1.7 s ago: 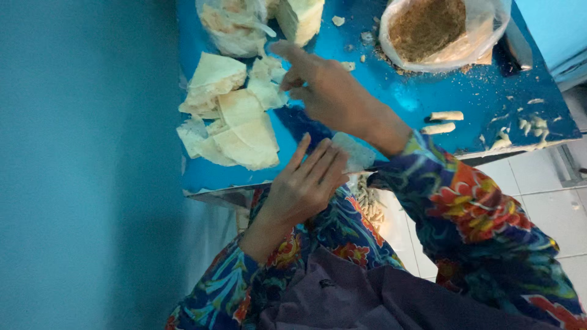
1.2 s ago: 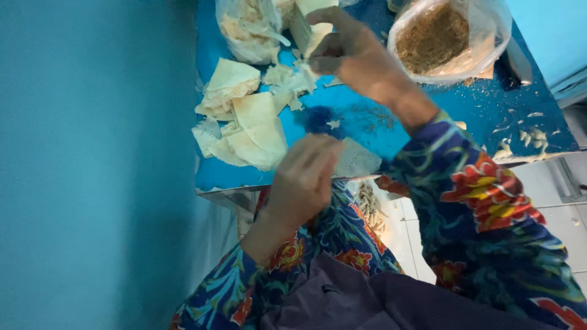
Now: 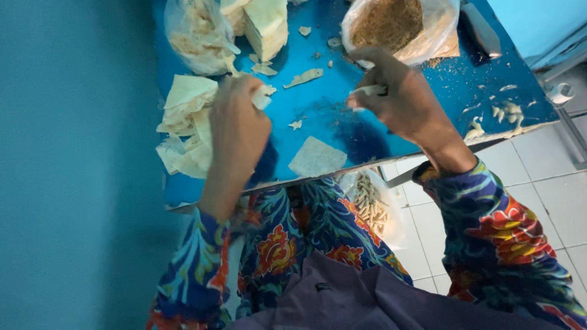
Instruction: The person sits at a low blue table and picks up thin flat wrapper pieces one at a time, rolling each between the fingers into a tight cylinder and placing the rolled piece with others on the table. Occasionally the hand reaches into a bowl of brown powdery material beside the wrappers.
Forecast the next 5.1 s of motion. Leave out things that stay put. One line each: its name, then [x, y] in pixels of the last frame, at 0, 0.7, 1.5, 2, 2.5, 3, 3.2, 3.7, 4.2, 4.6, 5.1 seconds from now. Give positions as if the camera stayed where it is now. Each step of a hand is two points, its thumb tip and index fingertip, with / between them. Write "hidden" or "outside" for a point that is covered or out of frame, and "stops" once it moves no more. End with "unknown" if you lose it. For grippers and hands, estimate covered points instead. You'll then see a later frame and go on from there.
torn pastry wrapper piece: [367, 93] [301, 163] [316, 163] [316, 162] [316, 162] [316, 162] [316, 162] hidden hidden hidden hidden
left hand: [252, 105]/[257, 86] [224, 85]/[227, 73] [228, 85]/[227, 81] [222, 81]/[225, 57] [240, 89]/[224, 97] [279, 158]/[270, 160] [296, 169]/[283, 167] [299, 168]/[290, 164] [300, 167]/[290, 166] [307, 165]/[296, 164] [300, 170]/[305, 159]
right hand: [352, 102]/[351, 57] [303, 149]/[295, 112] [331, 153]/[327, 118] [383, 21]/[376, 11] [368, 33]/[370, 16] [367, 40]/[373, 8] [371, 37]/[379, 20] [304, 161]/[305, 145] [340, 162]/[320, 145] [351, 154]/[334, 137] [348, 160]/[325, 132]

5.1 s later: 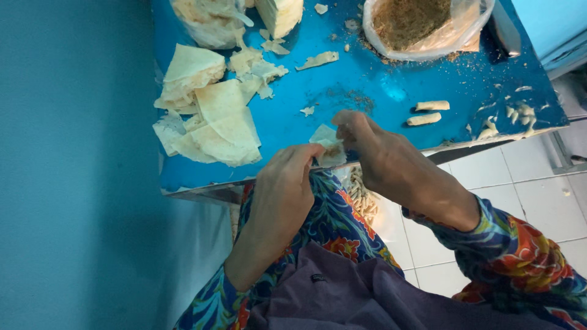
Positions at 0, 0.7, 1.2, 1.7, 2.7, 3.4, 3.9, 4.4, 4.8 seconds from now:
thin translucent pastry wrapper: [328, 147] [325, 140] [323, 138] [320, 143] [321, 133] [424, 138] [432, 129] stops
thin translucent pastry wrapper: hidden hidden hidden hidden hidden hidden [200, 124] [337, 140] [318, 161]
left hand: [311, 159]/[317, 148] [316, 149]/[318, 145] [315, 156]/[318, 146] [311, 133]/[309, 133] [331, 149]/[310, 114] [219, 125]/[212, 130] [201, 111]/[197, 108] [318, 131]/[320, 128] [281, 145]/[280, 134]
right hand: [360, 152]/[341, 121] [332, 149]/[321, 115] [342, 150]/[330, 126] [337, 142]/[317, 106] [351, 155]/[330, 119] [431, 141]/[450, 104] [448, 138]/[458, 102] [357, 152]/[360, 92] [338, 169]/[319, 128]

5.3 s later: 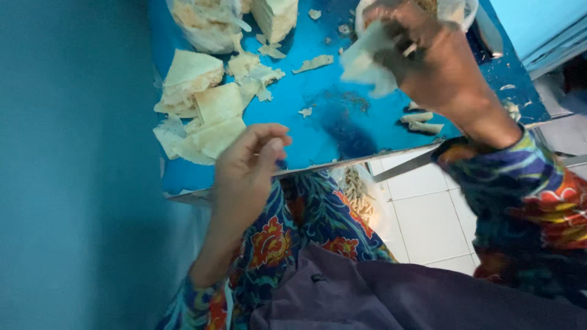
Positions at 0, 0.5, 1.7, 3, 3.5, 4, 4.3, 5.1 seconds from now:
thin translucent pastry wrapper: [370, 60] [343, 145] [299, 131] [329, 144] stops
left hand: [280, 141]/[286, 131] [323, 141]/[323, 128] [288, 117]/[296, 113] [318, 176]/[316, 157] [321, 174]/[322, 155] stops
right hand: [376, 61]/[376, 30] [344, 119]/[331, 87] [301, 98]/[284, 67] [514, 157]/[479, 135] [436, 137]/[401, 128] [348, 136]/[320, 119] [361, 135]/[346, 111] [366, 127]/[364, 85]

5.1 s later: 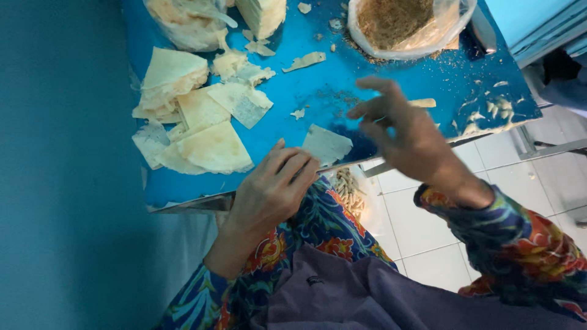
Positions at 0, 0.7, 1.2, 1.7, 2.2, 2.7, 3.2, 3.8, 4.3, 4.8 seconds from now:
left hand: [316, 177]/[316, 161] [314, 177]/[315, 159] [313, 176]/[307, 160] [305, 170]/[290, 157] [303, 165]/[292, 157] [304, 161]/[294, 159] [310, 161]/[304, 158] [316, 170]/[320, 154] [314, 168]/[321, 153] [315, 155]/[317, 147]
right hand: [361, 129]/[360, 85] [365, 14]/outside unknown

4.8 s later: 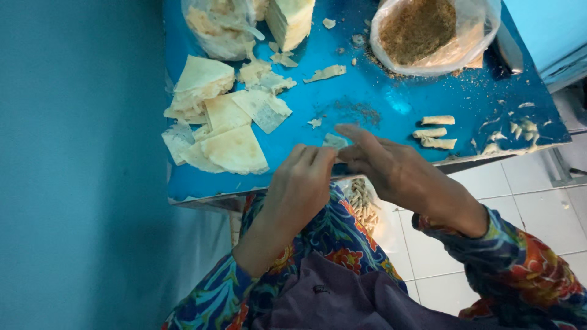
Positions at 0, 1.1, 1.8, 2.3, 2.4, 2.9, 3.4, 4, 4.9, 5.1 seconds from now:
thin translucent pastry wrapper: [337, 148] [336, 151] [334, 148] [341, 134] [388, 123] [410, 124] [432, 125] stops
thin speckled pastry wrapper: [264, 109] [264, 109] [264, 109] [261, 108] [263, 107] [302, 131] [346, 156] [343, 149] stops
small pastry scrap: hidden hidden hidden hidden hidden hidden hidden hidden [375, 117] [330, 98]
left hand: [329, 163]/[331, 155] [325, 154]/[323, 146] [336, 170]/[322, 142] [265, 127]/[256, 124] [263, 121]/[256, 123] [278, 112]/[284, 126] [334, 147]/[337, 147] [328, 153]/[320, 123] [330, 185]/[331, 165] [326, 185]/[329, 165]
right hand: [357, 167]/[340, 131] [351, 156]/[332, 113] [361, 166]/[340, 129] [351, 136]/[353, 91] [384, 132]/[404, 85] [378, 146]/[401, 82] [361, 150]/[362, 104] [368, 136]/[376, 88] [385, 116]/[388, 70] [363, 116]/[357, 60]

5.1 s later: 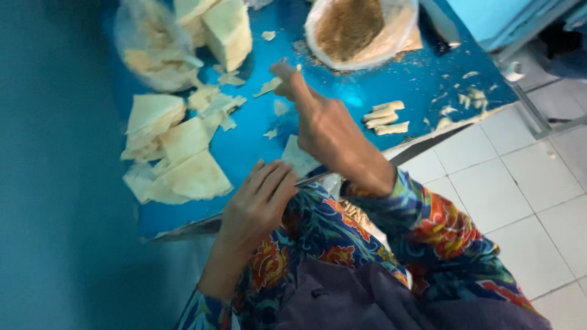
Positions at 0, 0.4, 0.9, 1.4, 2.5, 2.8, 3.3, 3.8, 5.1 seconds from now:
small pastry scrap: [281, 107] [269, 115] stops
left hand: [296, 191]/[294, 171] [297, 195]/[295, 175] [298, 190]/[299, 174] [292, 192]/[298, 174] [291, 191]/[297, 174] [292, 193]/[297, 176] [294, 192]/[296, 177] [292, 176]/[275, 170] [295, 176]/[294, 162]
right hand: [311, 119]/[286, 71] [482, 121]/[439, 107] [401, 141]/[365, 130] [326, 136]/[298, 120] [342, 148]/[315, 138] [381, 78]/[357, 72] [327, 38]/[320, 32] [330, 75]/[327, 62] [338, 157]/[312, 131]

